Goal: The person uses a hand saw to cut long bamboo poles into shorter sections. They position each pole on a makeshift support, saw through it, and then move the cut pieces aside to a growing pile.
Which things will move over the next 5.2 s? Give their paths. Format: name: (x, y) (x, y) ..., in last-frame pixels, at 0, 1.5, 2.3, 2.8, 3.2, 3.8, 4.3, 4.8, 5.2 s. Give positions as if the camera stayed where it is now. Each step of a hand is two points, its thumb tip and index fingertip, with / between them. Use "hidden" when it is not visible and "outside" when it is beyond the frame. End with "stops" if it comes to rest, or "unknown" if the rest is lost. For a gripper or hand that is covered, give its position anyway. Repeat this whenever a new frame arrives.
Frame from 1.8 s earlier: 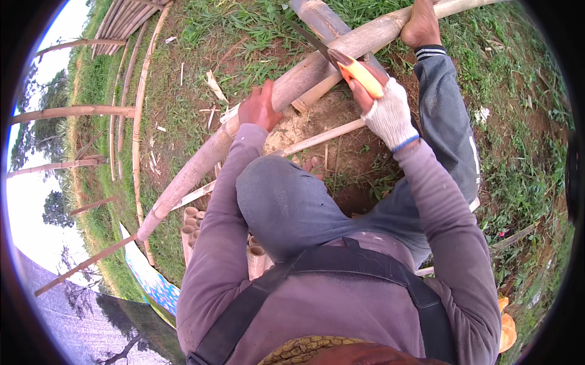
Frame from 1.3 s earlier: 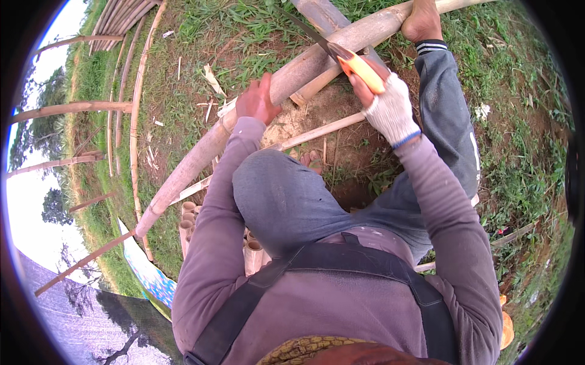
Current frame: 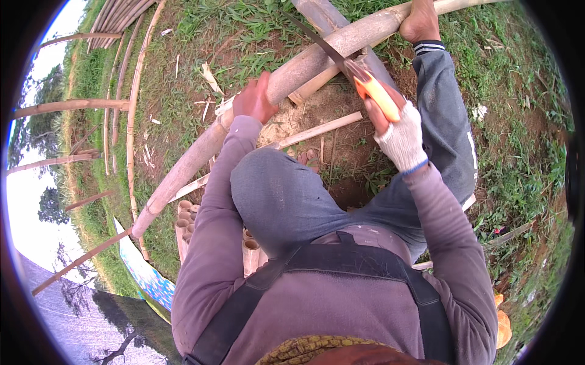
hand saw with orange handle: (349, 68) (330, 45) (383, 112) (380, 115) (339, 56) (362, 87) (344, 62) (333, 49) (344, 62)
long bamboo pole: (420, 8) (417, 9) (410, 12) (415, 10) (424, 8) (410, 12) (410, 13) (405, 15) (398, 20)
right hand: (369, 102)/(373, 84) (355, 69)/(365, 65) (405, 164)/(409, 157) (403, 158)/(406, 149) (361, 90)/(370, 85) (384, 127)/(391, 120) (364, 98)/(374, 95) (353, 79)/(363, 76) (368, 100)/(376, 96)

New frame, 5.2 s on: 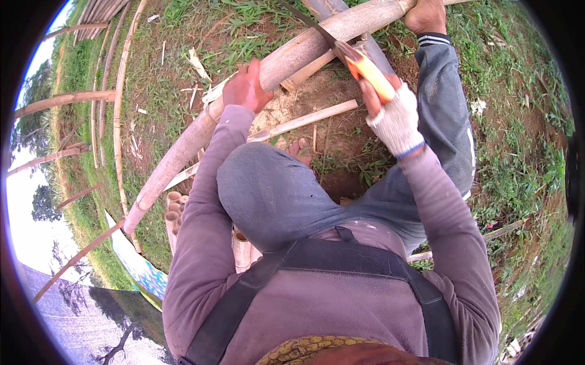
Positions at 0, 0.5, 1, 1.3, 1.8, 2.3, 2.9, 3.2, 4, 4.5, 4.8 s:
hand saw with orange handle: (340, 47) (361, 77) (382, 109) (331, 39) (323, 28) (323, 25) (318, 24) (383, 98) (321, 27) (323, 28) (379, 107)
long bamboo pole: (398, 6) (394, 8) (392, 6) (410, 4) outside outside outside outside outside outside (394, 4)
right hand: (366, 89)/(374, 85) (382, 117)/(387, 109) (402, 153)/(404, 144) (354, 74)/(365, 71) (342, 52)/(354, 50) (346, 47)/(361, 50) (342, 43)/(352, 45) (415, 144)/(418, 139) (347, 56)/(358, 55) (342, 55)/(355, 55) (401, 152)/(406, 145)

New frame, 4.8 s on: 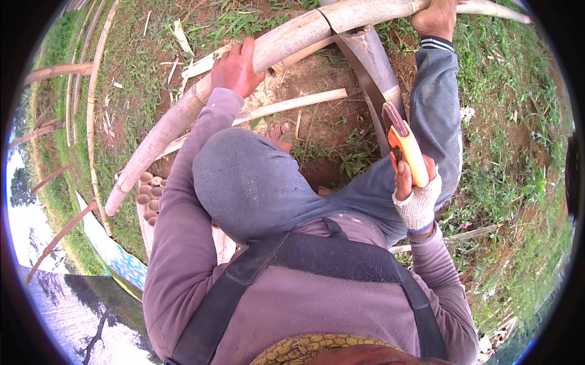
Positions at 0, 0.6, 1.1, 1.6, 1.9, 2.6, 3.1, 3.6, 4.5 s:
hand saw with orange handle: (378, 102) (366, 89) (371, 96) (372, 96) (332, 40) (317, 43) (312, 34) hidden hidden
thick bamboo section: (198, 95) (205, 93) (208, 92) (204, 94) (196, 96) (152, 186) (174, 167) (147, 281) (203, 267)
long bamboo pole: (420, 5) (410, 11) (407, 11) (409, 10) (435, 24) stops
left hand: (260, 73)/(251, 42) (262, 74)/(251, 44) (261, 72)/(252, 39) (262, 72)/(254, 42) (250, 72)/(241, 42) (245, 99)/(228, 83) (185, 123)/(194, 120) (129, 240)/(139, 225) (193, 265)/(208, 278)
right hand: (394, 151)/(400, 146) (376, 131)/(382, 124) (381, 143)/(391, 136) (380, 143)/(386, 138) (342, 70)/(355, 69) (340, 80)/(335, 62) (355, 72)/(351, 62) (205, 50)/(215, 44) (327, 44)/(321, 32)

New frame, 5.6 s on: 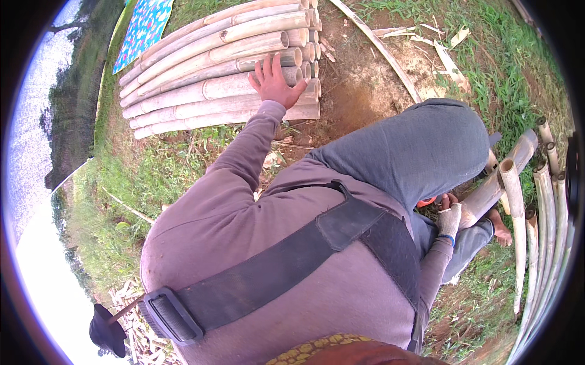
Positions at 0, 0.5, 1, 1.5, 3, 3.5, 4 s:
hand saw with orange handle: (475, 160) (458, 172) (455, 169) (443, 167) (457, 181) stops
thick bamboo section: (229, 87) (251, 87) hidden hidden hidden hidden hidden
long bamboo pole: (519, 228) (519, 228) (519, 228) (529, 250) (509, 176) stops
left hand: (307, 83)/(281, 54) (396, 80)/(398, 85) (505, 163)/(516, 149) (500, 194)/(514, 185) unknown
right hand: (444, 195)/(446, 195) (426, 195)/(430, 196) (422, 192)/(424, 196) (422, 186)/(422, 186) (521, 247)/(527, 248) unknown

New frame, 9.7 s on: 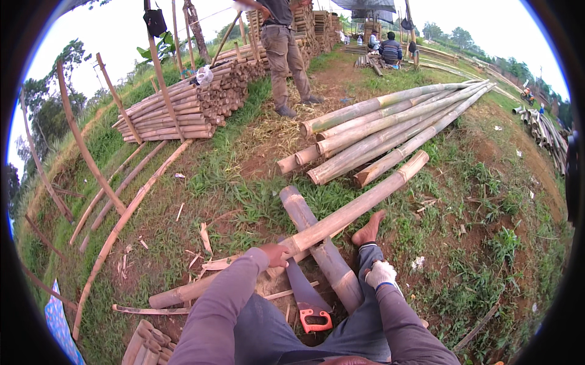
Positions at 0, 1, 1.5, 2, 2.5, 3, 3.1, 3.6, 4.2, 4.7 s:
hand saw with orange handle: (306, 296) (306, 296) (312, 290) (310, 292) (308, 292) (310, 293) (310, 295) (310, 281) stops
long bamboo pole: (294, 245) (277, 253) (270, 257) (287, 250) (274, 252) (285, 247) stops
thin split bamboo strip: (183, 311) (183, 311) (183, 311) (183, 311) (183, 311) (183, 311) (183, 311) (208, 301) (220, 308) (221, 304)
left hand: (287, 267)/(288, 251) (255, 303)/(255, 301) (255, 281)/(246, 267) (273, 272)/(269, 250) (241, 280)/(238, 258) (264, 309)/(264, 298) (262, 312)/(262, 302) (231, 304)/(229, 299) (224, 313)/(224, 303) (225, 311)/(220, 307)
right hand: (368, 272)/(378, 265) (359, 272)/(360, 261) (322, 330)/(328, 326) (327, 334)/(327, 328) (324, 333)/(324, 330) (319, 334)/(324, 329) (315, 334)/(323, 328) (319, 320)/(329, 310) (322, 318)/(326, 313) (324, 318)/(327, 313)

